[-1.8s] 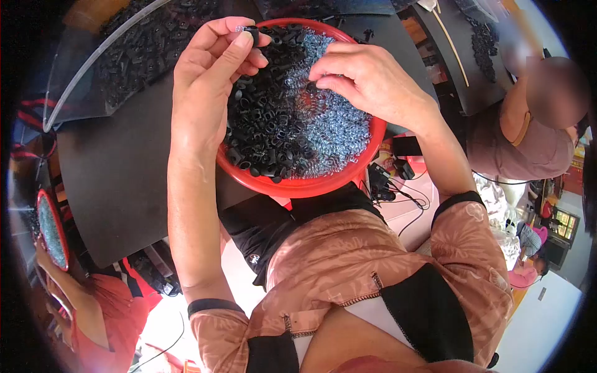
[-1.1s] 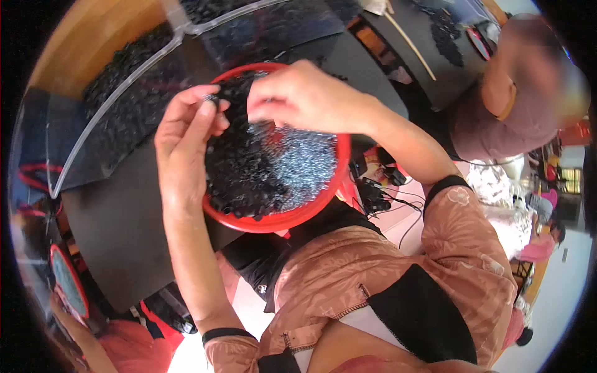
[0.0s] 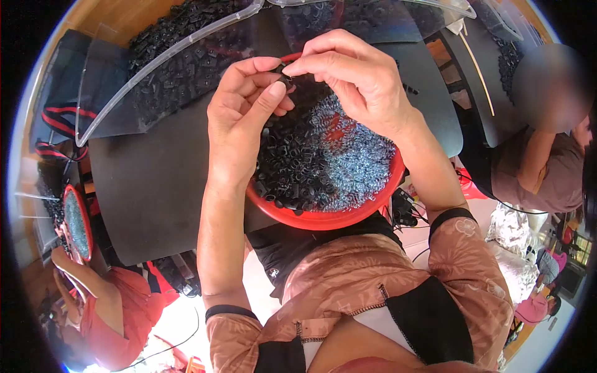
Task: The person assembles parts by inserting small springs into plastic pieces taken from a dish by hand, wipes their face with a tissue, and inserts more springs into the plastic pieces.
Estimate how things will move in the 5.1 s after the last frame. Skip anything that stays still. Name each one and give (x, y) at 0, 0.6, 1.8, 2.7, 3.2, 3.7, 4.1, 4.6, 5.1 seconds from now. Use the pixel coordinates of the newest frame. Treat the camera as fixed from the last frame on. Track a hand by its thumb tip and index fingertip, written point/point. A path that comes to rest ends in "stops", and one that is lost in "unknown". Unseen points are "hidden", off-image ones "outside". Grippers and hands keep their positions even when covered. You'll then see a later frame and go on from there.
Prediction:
black plastic cord lock housing: (285, 81) (290, 88) (291, 86) (288, 92) (294, 94) (302, 97) (309, 104) (300, 90) hidden
black plastic plunger: (284, 70) hidden (303, 77) (300, 84) (304, 89) (310, 93) (316, 101) hidden hidden
left hand: (282, 84)/(276, 63) (285, 87)/(286, 74) (290, 89)/(286, 78) (287, 95)/(285, 87) (291, 98)/(286, 93) (298, 101)/(292, 94) (302, 107)/(299, 97) (299, 93)/(297, 83) (177, 11)/outside
right hand: (321, 72)/(294, 69) (312, 82)/(293, 73) (314, 75)/(298, 54) (307, 86)/(298, 84) (308, 91)/(308, 93) (313, 96)/(315, 100) (317, 104)/(320, 104) (309, 92)/(311, 95) (318, 57)/(320, 76)

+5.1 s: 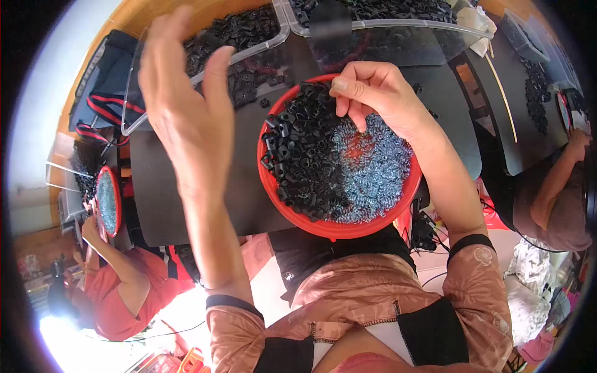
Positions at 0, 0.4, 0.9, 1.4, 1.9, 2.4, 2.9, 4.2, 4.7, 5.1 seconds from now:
black plastic cord lock housing: hidden hidden hidden hidden hidden hidden hidden (299, 177) (309, 183) (317, 212)
left hand: (215, 44)/(195, 15) (365, 294)/(389, 277) (362, 338)/(355, 329) (252, 345)/(223, 314) (223, 206)/(245, 197) (263, 186)/(269, 183) (263, 185)/(270, 182) (299, 179)/(299, 167) (307, 185)/(307, 173) (343, 192)/(341, 181)
right hand: (334, 84)/(337, 100) (336, 83)/(336, 95) (337, 70)/(337, 89) (339, 70)/(337, 88) (336, 88)/(329, 93) (314, 155)/(295, 144) (319, 129)/(315, 119) (367, 190)/(367, 178) (367, 174)/(370, 173) (372, 180)/(363, 172)

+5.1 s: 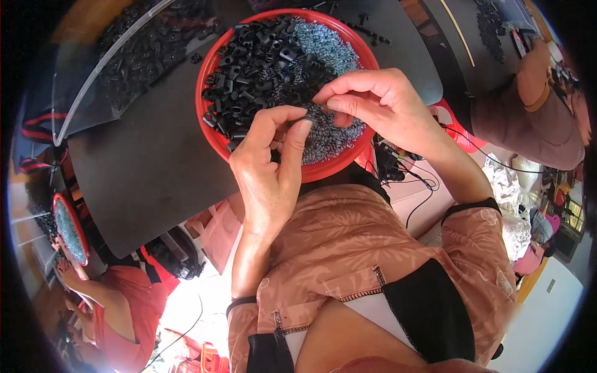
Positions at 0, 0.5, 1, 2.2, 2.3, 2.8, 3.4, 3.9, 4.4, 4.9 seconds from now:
black plastic cord lock housing: (277, 155) hidden hidden (260, 152) (249, 150) (215, 169) (201, 172) (228, 159) (233, 160) (239, 159)
small metal spring: (322, 106) (323, 110) (325, 114) hidden hidden (218, 166) (203, 169) hidden hidden hidden
black plastic plunger: (196, 58) (196, 58) (196, 58) (196, 58) (196, 58) hidden hidden (228, 145) (239, 152) (250, 151)
left hand: (302, 125)/(297, 114) (317, 124)/(320, 115) (312, 118)/(308, 111) (256, 155)/(251, 142) (245, 154)/(242, 145) (210, 173)/(209, 164) (195, 177)/(194, 166) (223, 163)/(220, 153) (228, 165)/(225, 155) (236, 163)/(229, 157)
right hand: (333, 105)/(321, 99) (333, 119)/(322, 103) (344, 130)/(338, 116) (282, 163)/(267, 144) (279, 167)/(258, 147) (193, 58)/(200, 54) (175, 88)/(182, 83) (234, 155)/(237, 146) (240, 156)/(228, 144) (251, 157)/(246, 148)

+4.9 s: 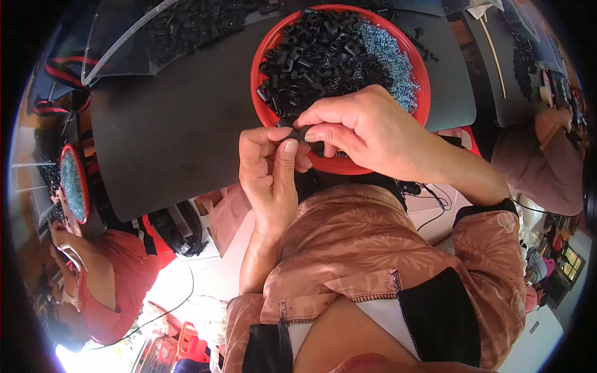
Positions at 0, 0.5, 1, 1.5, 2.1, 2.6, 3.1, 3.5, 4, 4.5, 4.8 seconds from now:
black plastic cord lock housing: (295, 136) (307, 151) (339, 187) hidden hidden hidden hidden hidden hidden hidden hidden
black plastic plunger: (303, 131) (313, 146) hidden hidden hidden hidden hidden hidden hidden hidden hidden
small metal spring: hidden hidden hidden hidden hidden hidden (412, 89) (404, 100) (412, 91) (402, 97) (401, 101)
left hand: (288, 140)/(281, 133) (297, 159)/(297, 152) (334, 192)/(325, 184) unknown
right hand: (311, 136)/(306, 126) (324, 153)/(319, 152) (348, 197)/(351, 190) (405, 113)/(404, 112) (417, 66)/(415, 60) (420, 69)/(422, 59) (420, 95)/(422, 84) (413, 104)/(410, 95) (421, 94)/(413, 84) (412, 99)/(407, 95) (407, 107)/(410, 102)

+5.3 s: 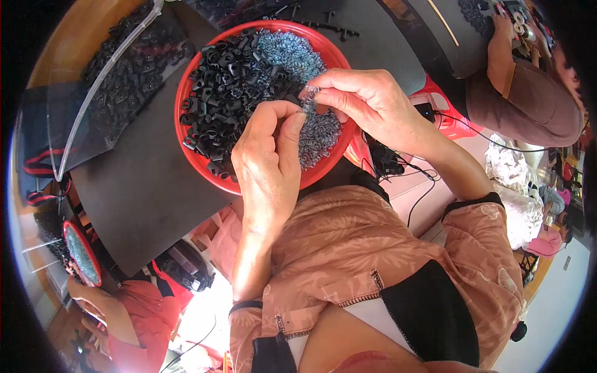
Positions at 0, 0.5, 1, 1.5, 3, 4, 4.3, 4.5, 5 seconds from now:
black plastic cord lock housing: hidden hidden hidden (313, 131) hidden (311, 138) (316, 154) (315, 159) (286, 159)
small metal spring: (311, 92) (313, 100) (313, 111) (314, 119) (328, 113) (321, 143) (319, 153) (311, 154) (291, 158)
left hand: (294, 115)/(292, 115) (299, 115)/(296, 112) (303, 117)/(302, 117) (305, 117)/(308, 115) (301, 128)/(296, 109) (311, 144)/(301, 108) (314, 157)/(298, 126) (314, 159)/(297, 132) (285, 162)/(279, 149)
right hand: (318, 100)/(309, 90) (321, 102)/(320, 92) (322, 108)/(324, 100) (325, 101)/(323, 93) (338, 114)/(330, 106) (327, 134)/(326, 122) (324, 163)/(308, 138) (318, 170)/(304, 146) (289, 89)/(284, 85)

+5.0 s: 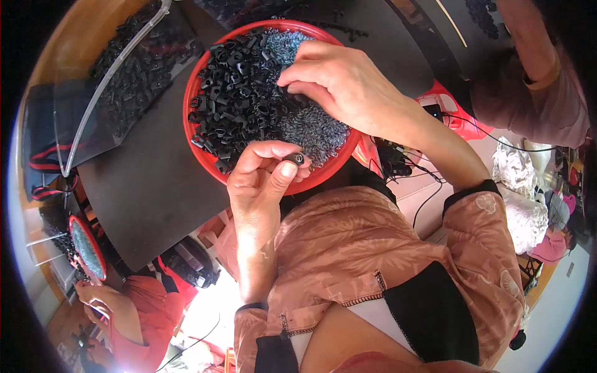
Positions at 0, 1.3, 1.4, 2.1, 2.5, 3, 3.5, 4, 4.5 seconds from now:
black plastic cord lock housing: (294, 159) (294, 155) (294, 155) (306, 156) (308, 155) (296, 149) (295, 147) (294, 146) (303, 148)
black plastic plunger: hidden (302, 104) (303, 120) (311, 148) (312, 147) (301, 135) (303, 137) (304, 138) (313, 142)
left hand: (293, 162)/(287, 149) (290, 160)/(288, 146) (290, 157)/(288, 143) (302, 160)/(295, 153) (304, 158)/(299, 151) (289, 151)/(289, 140) (282, 148)/(289, 138) (292, 149)/(285, 134) (300, 152)/(294, 143)
right hand: (298, 89)/(293, 84) (310, 102)/(295, 98) (313, 115)/(295, 110) (321, 152)/(312, 149) (319, 155)/(324, 149) (312, 146)/(306, 137) (317, 151)/(285, 135) (318, 147)/(311, 133) (322, 147)/(317, 144)

